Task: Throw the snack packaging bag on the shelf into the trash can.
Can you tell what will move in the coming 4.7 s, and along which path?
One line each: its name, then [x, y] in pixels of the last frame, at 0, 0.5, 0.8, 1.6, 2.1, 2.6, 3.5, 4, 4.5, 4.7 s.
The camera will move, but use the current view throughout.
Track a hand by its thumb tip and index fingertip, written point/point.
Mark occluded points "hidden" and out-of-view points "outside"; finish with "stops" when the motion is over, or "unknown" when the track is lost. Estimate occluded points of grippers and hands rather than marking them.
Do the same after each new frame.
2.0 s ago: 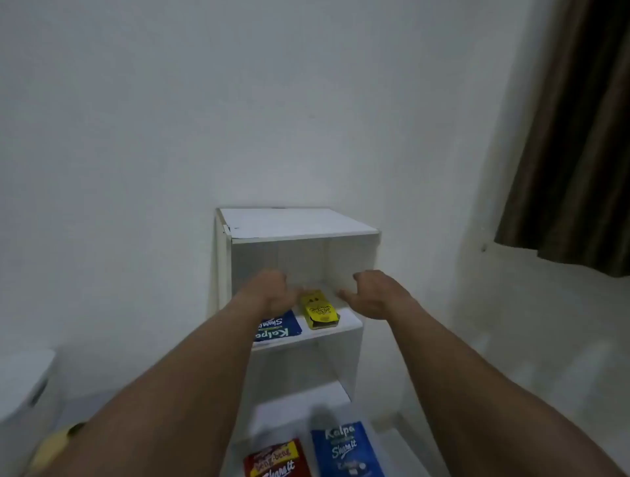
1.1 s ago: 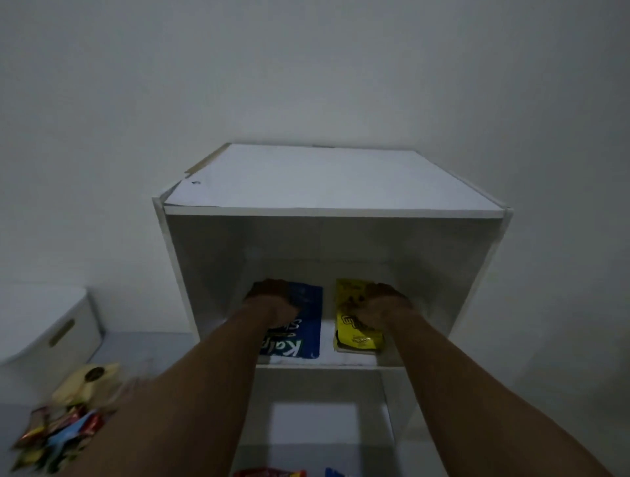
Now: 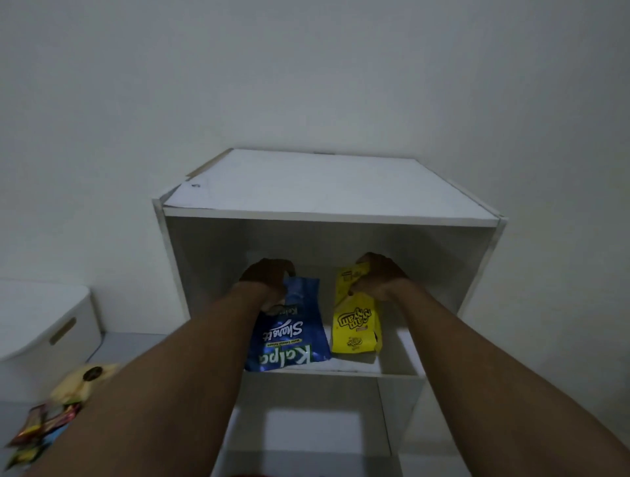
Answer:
blue Kalpa snack bag: [287, 327] [299, 321] [321, 397] outside outside outside stops
yellow snack bag: [355, 311] [385, 335] [467, 476] outside outside outside stops
left hand: [285, 290]/[292, 272] [282, 295]/[297, 281] [298, 384]/[329, 337] outside outside outside outside outside outside/[256, 471] outside
right hand: [349, 292]/[356, 265] [383, 315]/[379, 280] outside/[469, 411] outside outside outside outside outside outside outside

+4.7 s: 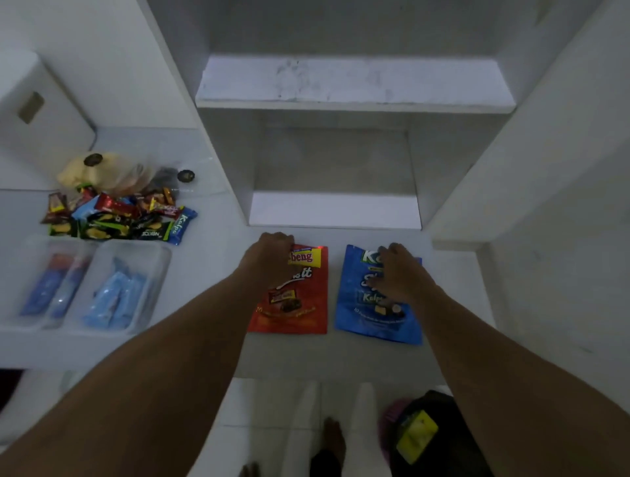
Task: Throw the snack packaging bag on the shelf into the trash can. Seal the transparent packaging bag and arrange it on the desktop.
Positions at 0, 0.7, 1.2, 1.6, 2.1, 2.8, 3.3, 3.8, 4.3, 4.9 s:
red Share It snack bag: [292, 291] [290, 290] [305, 256] [355, 282] outside [467, 457] [432, 466] [432, 466] hidden hidden
blue Kalpa snack bag: [378, 296] [382, 292] [395, 276] [501, 340] outside outside outside outside hidden hidden
left hand: [302, 267]/[291, 247] [296, 264]/[294, 245] [303, 227]/[318, 206] [379, 227]/[429, 181] [565, 447]/outside [487, 451]/[515, 434] [469, 462]/[481, 435] [536, 465]/[515, 421] [338, 359]/[316, 287] outside
right hand: [368, 280]/[380, 257] [382, 267]/[383, 247] [405, 253]/[407, 239] [533, 318]/[529, 261] outside outside outside outside [543, 434]/[575, 407] outside

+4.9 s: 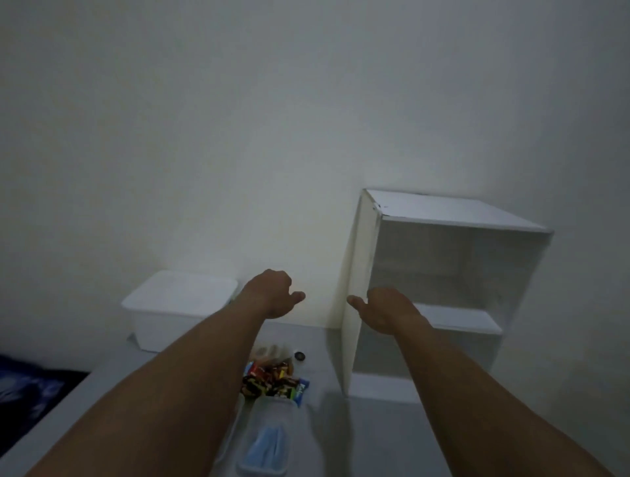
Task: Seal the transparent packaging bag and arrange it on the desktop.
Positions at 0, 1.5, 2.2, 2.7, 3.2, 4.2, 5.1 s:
clear bag of pale yellow sticks: [262, 354] [262, 354] [249, 318] [267, 266] [261, 238] [268, 227] [271, 225]
left hand: [302, 292]/[283, 287] [262, 330]/[266, 322] [262, 296]/[261, 302] [271, 247]/[270, 249] [269, 210]/[268, 214] [270, 199]/[267, 204] [278, 198]/[278, 202]
right hand: [351, 295]/[371, 299] [267, 339]/[277, 339] [269, 317]/[269, 319] [286, 249]/[287, 252] [277, 213]/[280, 216] [298, 205]/[296, 209] [291, 202]/[291, 206]

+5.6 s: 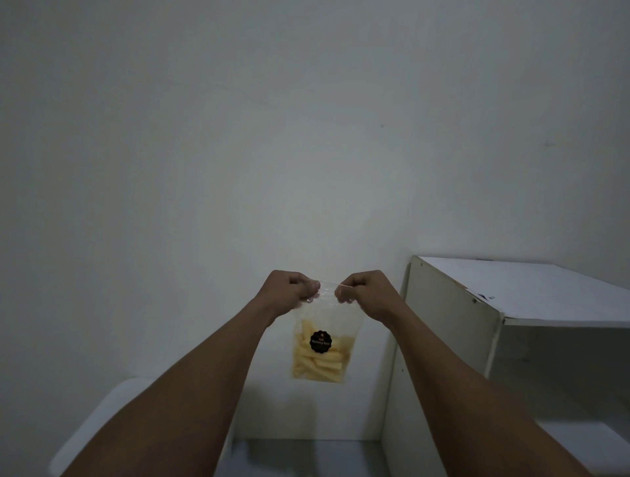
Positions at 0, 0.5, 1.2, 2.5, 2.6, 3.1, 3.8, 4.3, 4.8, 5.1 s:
clear bag of pale yellow sticks: [324, 337] [327, 339] [311, 337] [309, 329] [313, 329] [302, 339] [290, 366] [299, 407] [283, 425] [282, 424]
left hand: [320, 284]/[317, 291] [324, 285]/[323, 288] [308, 280]/[306, 289] [311, 274]/[292, 286] [312, 276]/[307, 292] [316, 308]/[319, 308] [304, 326]/[307, 326] [289, 390]/[287, 386] [270, 414]/[267, 416] [270, 418]/[259, 416]
right hand: [339, 293]/[338, 298] [335, 289]/[336, 295] [330, 293]/[332, 304] [336, 292]/[331, 298] [332, 293]/[327, 299] [324, 307]/[323, 317] [305, 330]/[309, 340] [315, 391]/[308, 393] [301, 417]/[306, 416] [303, 418]/[307, 413]

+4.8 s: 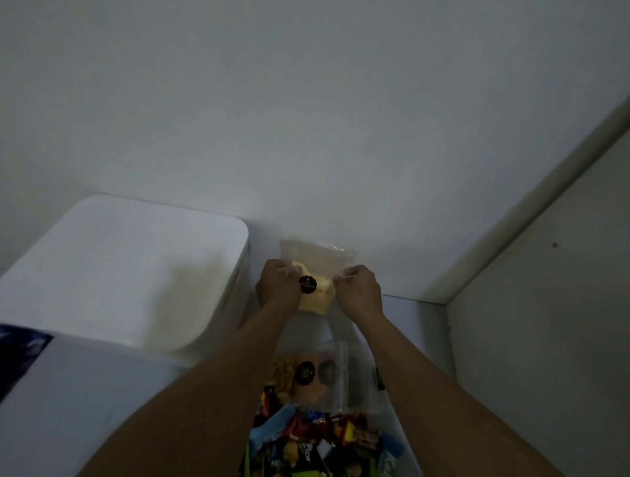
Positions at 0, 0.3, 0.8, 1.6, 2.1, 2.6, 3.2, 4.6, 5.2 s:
clear bag of brown snacks: [301, 375] [301, 375] [308, 381] [294, 388] [218, 379] hidden hidden hidden hidden
left hand: [295, 266]/[291, 266] [295, 270]/[281, 264] [307, 356]/[316, 353] [281, 349]/[279, 331] unknown
right hand: [339, 277]/[346, 273] [341, 278]/[348, 270] [323, 374]/[348, 363] [327, 352]/[338, 348] unknown

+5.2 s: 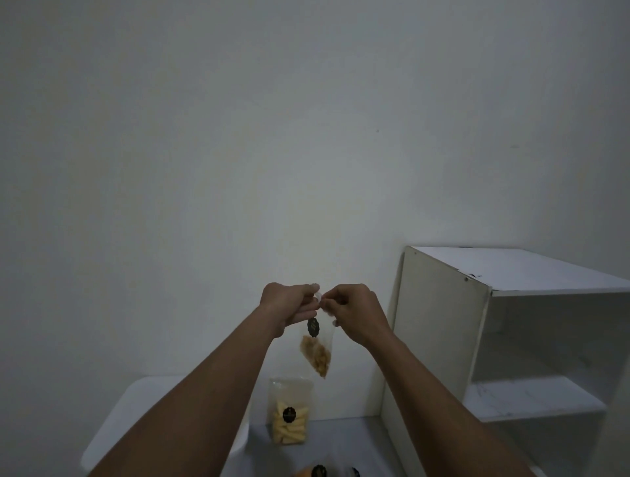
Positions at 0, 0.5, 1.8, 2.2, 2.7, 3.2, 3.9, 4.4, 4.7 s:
clear bag of brown snacks: [317, 338] [318, 342] [322, 334] [331, 344] [329, 342] [332, 325] [337, 326] [339, 323] [347, 320]
left hand: [317, 291]/[313, 299] [318, 303]/[319, 304] [318, 314]/[320, 315] [330, 316]/[330, 320] [332, 310]/[331, 309] [324, 291]/[324, 296] [329, 287]/[328, 293] [327, 284]/[328, 285] [337, 282]/[338, 285]
right hand: [323, 301]/[319, 304] [324, 302]/[323, 311] [336, 318]/[332, 323] [341, 315]/[338, 321] [348, 315]/[345, 313] [344, 292]/[344, 294] [349, 286]/[350, 293] stops

